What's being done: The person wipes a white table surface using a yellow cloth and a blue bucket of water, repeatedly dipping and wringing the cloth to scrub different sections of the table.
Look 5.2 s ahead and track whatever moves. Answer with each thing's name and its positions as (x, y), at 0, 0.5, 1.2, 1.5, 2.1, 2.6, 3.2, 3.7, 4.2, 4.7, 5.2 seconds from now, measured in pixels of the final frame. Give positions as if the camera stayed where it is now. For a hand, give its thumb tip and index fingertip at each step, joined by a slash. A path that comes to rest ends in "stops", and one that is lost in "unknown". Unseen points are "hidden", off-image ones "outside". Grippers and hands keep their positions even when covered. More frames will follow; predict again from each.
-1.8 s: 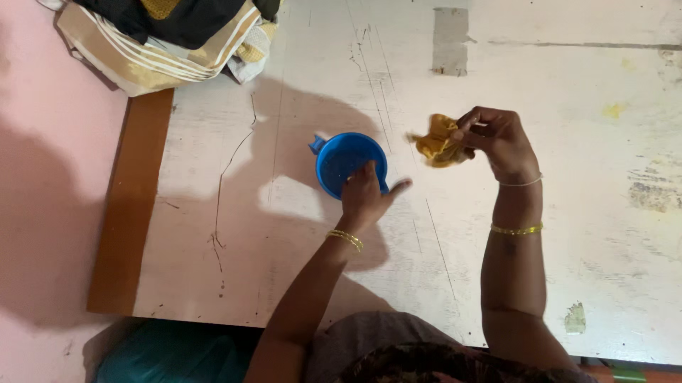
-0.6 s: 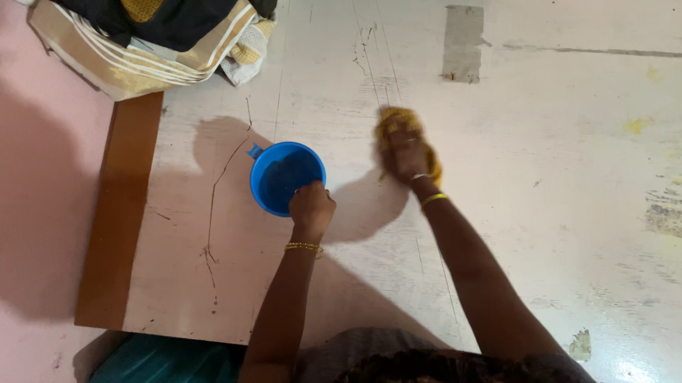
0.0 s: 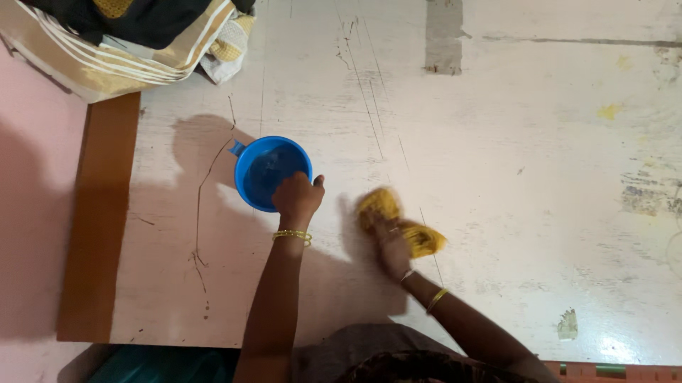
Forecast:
blue plastic mug: (273, 173) (277, 177) (273, 175) (271, 174) (272, 173) (272, 173) (276, 165) (296, 102) (314, 46) (329, 1) outside
yellow cloth: (394, 221) (339, 154) (440, 127) (459, 190) (361, 159) (407, 198) (369, 166) (357, 119) (356, 35) outside outside
left hand: (322, 179)/(306, 186) (324, 173)/(309, 190) (319, 171)/(306, 189) (316, 169)/(304, 187) (317, 172)/(304, 188) (319, 170)/(306, 186) (317, 167)/(308, 178) (333, 116)/(322, 122) (351, 66)/(332, 75) (363, 34)/(342, 34) (354, 27)/(342, 24)
right hand: (387, 235)/(373, 212) (326, 168)/(312, 139) (428, 119)/(444, 100) (441, 182)/(464, 165) (352, 161)/(348, 136) (413, 199)/(404, 173) (354, 164)/(358, 136) (344, 116)/(346, 90) (344, 32)/(347, 6) outside outside

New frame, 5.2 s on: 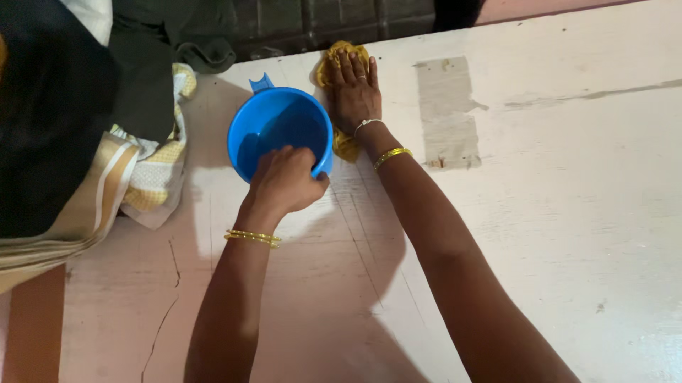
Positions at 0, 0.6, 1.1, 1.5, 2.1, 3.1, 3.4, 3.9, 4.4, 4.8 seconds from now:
blue plastic mug: (280, 137) (272, 121) (271, 124) (276, 119) (281, 134) (253, 231) (227, 283) (231, 337) (237, 351) (239, 373)
yellow cloth: (344, 91) (466, 43) (510, 88) (470, 160) (355, 209) (506, 253) (365, 242) (375, 306) (424, 310) (347, 370)
left hand: (324, 176)/(307, 173) (312, 164)/(304, 155) (308, 171)/(296, 160) (292, 163)/(297, 160) (298, 178)/(301, 169) (275, 282)/(273, 282) (257, 342)/(251, 343) outside outside outside
right hand: (331, 90)/(335, 57) (448, 38)/outside (483, 76)/(526, 51) (444, 152)/(482, 125) (354, 227)/(336, 201) (478, 239)/(513, 211) (352, 253)/(345, 220) (367, 306)/(358, 270) (397, 314)/(408, 276) outside/(327, 338)

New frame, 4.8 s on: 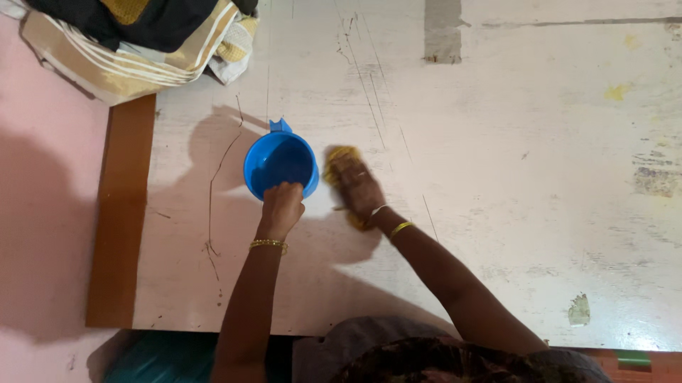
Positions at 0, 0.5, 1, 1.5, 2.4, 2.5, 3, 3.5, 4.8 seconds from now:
yellow cloth: (347, 183) (473, 183) (346, 225) (446, 209) (455, 165) (448, 175) (346, 220) (454, 186) (388, 227)
left hand: (296, 200)/(297, 199) (309, 193)/(292, 196) (310, 186)/(293, 185) (305, 185)/(289, 185) stops
right hand: (337, 194)/(336, 162) (458, 171)/(484, 156) (336, 239)/(335, 207) (420, 213)/(441, 186) (441, 157)/(457, 136) (424, 176)/(450, 151) (337, 232)/(330, 203) (432, 189)/(453, 161) (384, 237)/(373, 215)

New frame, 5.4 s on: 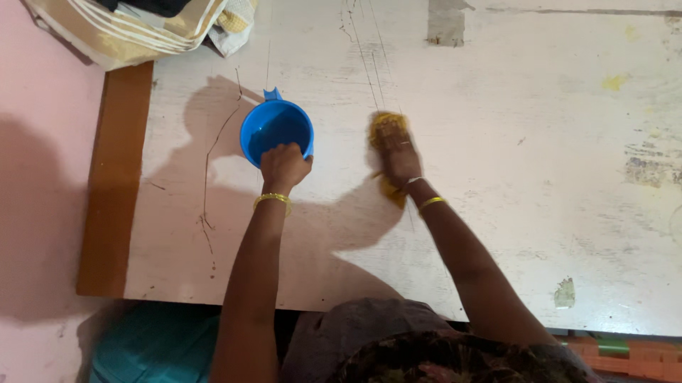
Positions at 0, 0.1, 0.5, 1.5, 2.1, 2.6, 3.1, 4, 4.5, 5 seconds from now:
blue plastic mug: (277, 135) (277, 134) (299, 121) (304, 122) (306, 120) (306, 120) (305, 121) (303, 121) (297, 122) (294, 118)
yellow cloth: (390, 151) (427, 148) (368, 204) (475, 150) (381, 153) (458, 159) (380, 138) (353, 123) (418, 81) (418, 186)
left hand: (310, 157)/(296, 157) (310, 156)/(298, 157) (331, 145)/(323, 148) (337, 144)/(328, 148) (339, 144)/(328, 149) (339, 143)/(329, 148) (339, 143)/(327, 148) (328, 146)/(326, 149) (327, 144)/(319, 151) (327, 142)/(316, 147)
right hand: (376, 159)/(383, 128) (413, 148)/(425, 119) (367, 215)/(353, 195) (454, 143)/(488, 126) (379, 157)/(373, 132) (443, 162)/(457, 141) (380, 137)/(379, 112) (337, 120)/(340, 92) (408, 80)/(422, 54) (384, 199)/(417, 168)

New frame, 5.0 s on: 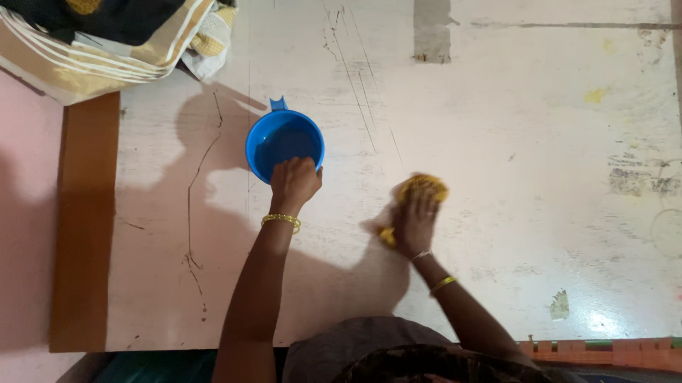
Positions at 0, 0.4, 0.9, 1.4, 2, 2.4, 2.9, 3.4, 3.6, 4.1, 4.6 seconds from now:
blue plastic mug: (285, 148) (285, 151) (284, 151) (287, 149) (308, 148) (306, 145) (306, 145) stops
yellow cloth: (416, 206) (348, 183) (437, 110) (392, 187) (356, 134) (359, 182) (358, 165) (361, 144) (362, 188) (362, 143) (428, 148)
left hand: (319, 169)/(308, 174) (320, 172)/(309, 177) (320, 171)/(306, 178) (324, 169)/(313, 173) (336, 171)/(328, 174) (330, 170)/(326, 172) (337, 169)/(328, 172) (339, 171)/(328, 174) (341, 170)/(328, 172) (339, 171)/(328, 173) (340, 173)/(330, 178)
right hand: (382, 221)/(413, 187) (337, 185)/(330, 159) (427, 103)/(442, 83) (365, 209)/(388, 169) (341, 128)/(345, 102) (346, 189)/(347, 161) (344, 164)/(345, 134) (346, 149)/(349, 122) (351, 200)/(350, 172) (352, 140)/(353, 114) (407, 155)/(425, 124)

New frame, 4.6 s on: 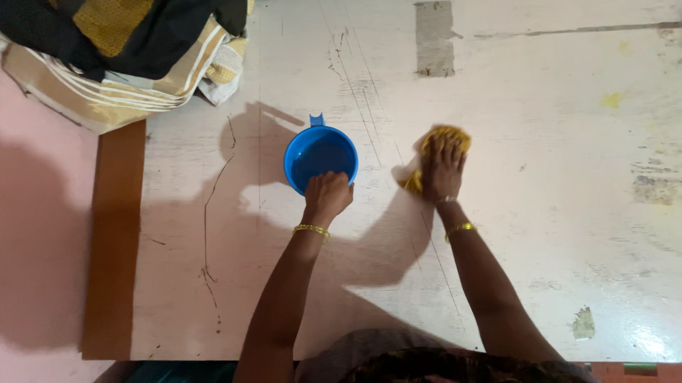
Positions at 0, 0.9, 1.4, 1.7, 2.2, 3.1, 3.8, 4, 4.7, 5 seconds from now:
blue plastic mug: (321, 163) (321, 163) (293, 173) (272, 177) (261, 179) (267, 172) (275, 170) (276, 168) (260, 177) (227, 185)
yellow cloth: (440, 157) (385, 136) (347, 240) (335, 211) (339, 147) (393, 207) (522, 214) (455, 207) (358, 164) (355, 163)
left hand: (351, 185)/(341, 189) (349, 185)/(341, 189) (325, 196)/(312, 196) (310, 189)/(299, 194) (299, 187)/(290, 196) (302, 181)/(294, 186) (307, 181)/(300, 184) (309, 178)/(302, 179) (291, 205)/(281, 210) (260, 212)/(251, 221)
right hand: (419, 164)/(436, 134) (369, 131)/(374, 108) (337, 250)/(331, 222) (320, 221)/(313, 198) (335, 152)/(322, 129) (378, 217)/(387, 191) (503, 209)/(524, 190) (436, 208)/(449, 185) (346, 169)/(342, 144) (343, 164)/(340, 142)

